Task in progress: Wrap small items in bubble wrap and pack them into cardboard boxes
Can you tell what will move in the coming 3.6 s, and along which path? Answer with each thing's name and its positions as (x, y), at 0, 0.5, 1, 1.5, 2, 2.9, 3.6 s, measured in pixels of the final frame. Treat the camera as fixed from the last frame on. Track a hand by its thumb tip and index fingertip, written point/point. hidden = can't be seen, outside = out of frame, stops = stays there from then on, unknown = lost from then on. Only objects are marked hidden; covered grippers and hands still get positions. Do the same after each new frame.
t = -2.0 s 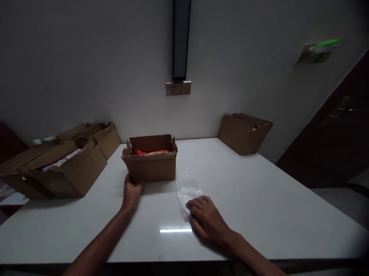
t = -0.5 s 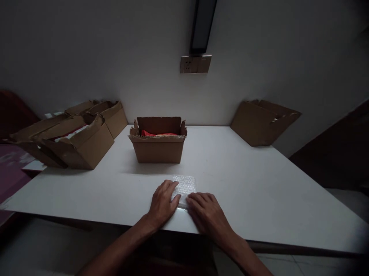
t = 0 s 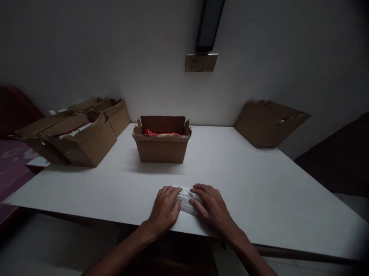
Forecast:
cardboard box with red snack packets: (162, 142) (162, 142) (165, 141) (169, 160) (164, 172) (162, 168) (220, 157)
bubble wrap sheet: (186, 199) (187, 204) (188, 200) (188, 185) (187, 157) (157, 165) (157, 165)
left hand: (177, 202)/(184, 192) (176, 205)/(183, 188) (159, 142)/(167, 129) (152, 166)/(162, 165) (146, 190)/(157, 187) (130, 180)/(123, 168) (175, 168)/(167, 148)

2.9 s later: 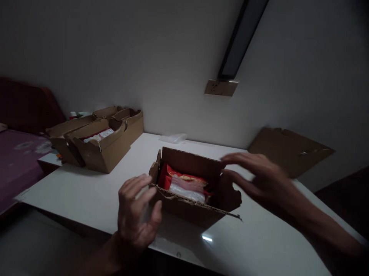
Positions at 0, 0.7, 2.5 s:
cardboard box with red snack packets: (193, 193) (247, 187) (148, 130)
left hand: (155, 200)/(156, 189) (196, 191)/(188, 168) (150, 152)/(143, 145)
right hand: (225, 173)/(221, 169) (254, 210)/(255, 206) (153, 147)/(155, 141)

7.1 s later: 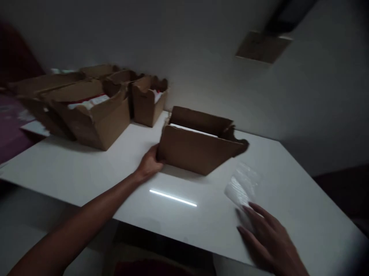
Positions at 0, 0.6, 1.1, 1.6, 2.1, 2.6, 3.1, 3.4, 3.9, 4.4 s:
cardboard box with white product carton: (197, 143) (200, 146) (200, 146) (200, 146) (200, 146) (200, 146) (200, 146) (206, 148) (234, 202) (242, 215)
bubble wrap sheet: (242, 186) (248, 193) (237, 215) (236, 223) (235, 223) (228, 220) (228, 239) (242, 226) (282, 237) (344, 220)
left hand: (163, 160)/(164, 144) (188, 208)/(199, 198) (222, 225)/(228, 212) (220, 241)/(236, 239) (222, 241)/(233, 230) (217, 222)/(218, 204) (219, 234)/(222, 206) (202, 151)/(216, 137) (225, 212)/(240, 219) (227, 227)/(250, 236)
right hand: (244, 227)/(243, 209) (247, 218)/(238, 216) (271, 264)/(268, 256) (249, 251)/(239, 245) (240, 243)/(231, 232) (241, 240)/(232, 229) (235, 246)/(226, 226) (249, 232)/(243, 227) (276, 234)/(268, 228) (360, 240)/(343, 217)

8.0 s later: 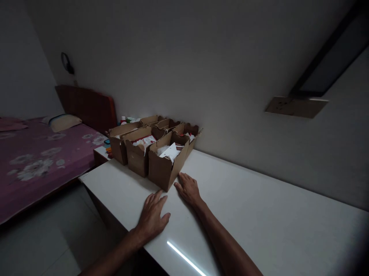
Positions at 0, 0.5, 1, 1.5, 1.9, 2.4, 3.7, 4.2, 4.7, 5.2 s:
bubble wrap sheet: (190, 137) (190, 137) (190, 137) (190, 137) (190, 137) (190, 135) hidden hidden hidden (273, 193)
bubble wrap sheet: (163, 150) (163, 150) (166, 152) (231, 155) (239, 189) stops
left hand: (166, 214)/(167, 197) (185, 199)/(190, 193) (187, 202)/(190, 197) (186, 202)/(189, 200) (195, 198)/(199, 197) (197, 195)/(201, 193) stops
right hand: (176, 183)/(176, 173) (190, 160)/(187, 160) (164, 147)/(163, 148) (234, 149)/(236, 150) (211, 139)/(209, 140) (183, 130)/(185, 127) unknown

